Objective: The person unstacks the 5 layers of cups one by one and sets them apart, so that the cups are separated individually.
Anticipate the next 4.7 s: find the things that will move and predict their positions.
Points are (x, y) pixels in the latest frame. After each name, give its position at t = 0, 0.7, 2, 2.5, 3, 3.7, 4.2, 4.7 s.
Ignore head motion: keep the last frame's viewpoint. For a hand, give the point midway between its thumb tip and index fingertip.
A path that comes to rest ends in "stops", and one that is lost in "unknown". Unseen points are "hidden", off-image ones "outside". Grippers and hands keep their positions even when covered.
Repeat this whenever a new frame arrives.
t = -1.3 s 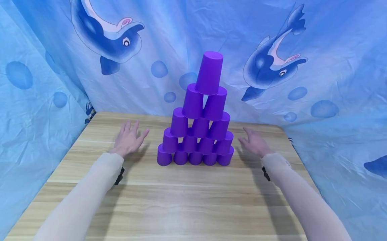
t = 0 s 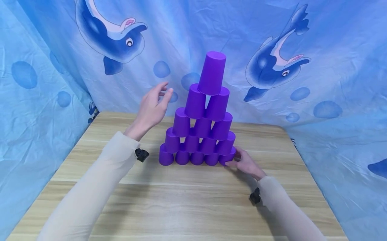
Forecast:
purple plastic cup: (213, 73) (213, 73) (214, 72) (211, 68) (191, 61) (143, 90) (123, 111) (107, 123)
left hand: (167, 85) (203, 69) (213, 73) (210, 68) (190, 61) (139, 89) (118, 110) (100, 122)

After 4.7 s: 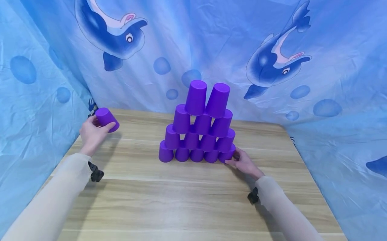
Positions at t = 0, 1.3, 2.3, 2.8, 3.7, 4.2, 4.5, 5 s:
purple plastic cup: (107, 119) (89, 132) stops
purple plastic cup: (196, 98) (196, 98) (196, 98) (196, 98) (197, 96) (197, 96) (194, 92) (169, 84)
left hand: (100, 118) (81, 132) (98, 122) (154, 102) (193, 96) (194, 97) (189, 93) (164, 85)

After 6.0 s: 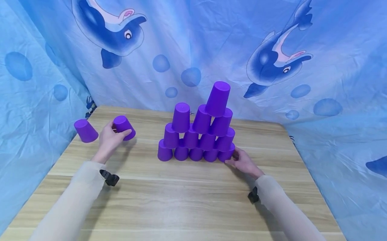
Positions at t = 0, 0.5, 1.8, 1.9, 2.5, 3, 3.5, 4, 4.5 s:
purple plastic cup: (125, 127) (112, 131) (102, 134) (102, 133) (103, 132) (108, 131) stops
left hand: (119, 126) (105, 131) (94, 135) (94, 135) (94, 130) (108, 98) (165, 88) (205, 88) (217, 92)

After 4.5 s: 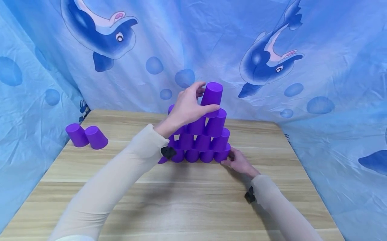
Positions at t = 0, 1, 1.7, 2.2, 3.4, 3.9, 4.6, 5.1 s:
purple plastic cup: (212, 99) (181, 80) (148, 94) (137, 121) (119, 137) (116, 136) (114, 137) (113, 138)
left hand: (210, 93) (179, 75) (143, 89) (130, 119) (110, 136) (108, 136) (106, 137) (110, 117)

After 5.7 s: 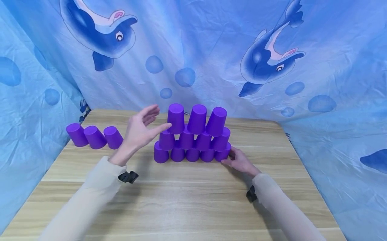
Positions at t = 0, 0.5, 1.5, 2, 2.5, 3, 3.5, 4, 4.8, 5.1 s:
purple plastic cup: (176, 118) (176, 118) (171, 113) (145, 111) (137, 125) (135, 136) (132, 138) (130, 138) stops
left hand: (158, 115) (171, 117) (166, 112) (139, 110) (132, 124) (129, 134) (126, 138) (124, 138) (129, 117) (145, 111)

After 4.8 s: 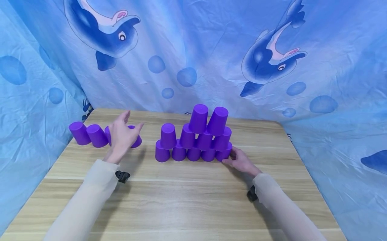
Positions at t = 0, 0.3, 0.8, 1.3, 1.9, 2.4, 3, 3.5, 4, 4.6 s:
purple plastic cup: (198, 118) (198, 118) (198, 118) (198, 118) (199, 118) (196, 116) (171, 112) (148, 119) (130, 136) (107, 146)
left hand: (131, 117) (147, 110) (172, 111) (190, 115) (198, 115) (195, 113) (167, 109) (143, 116) (123, 133) (99, 144)

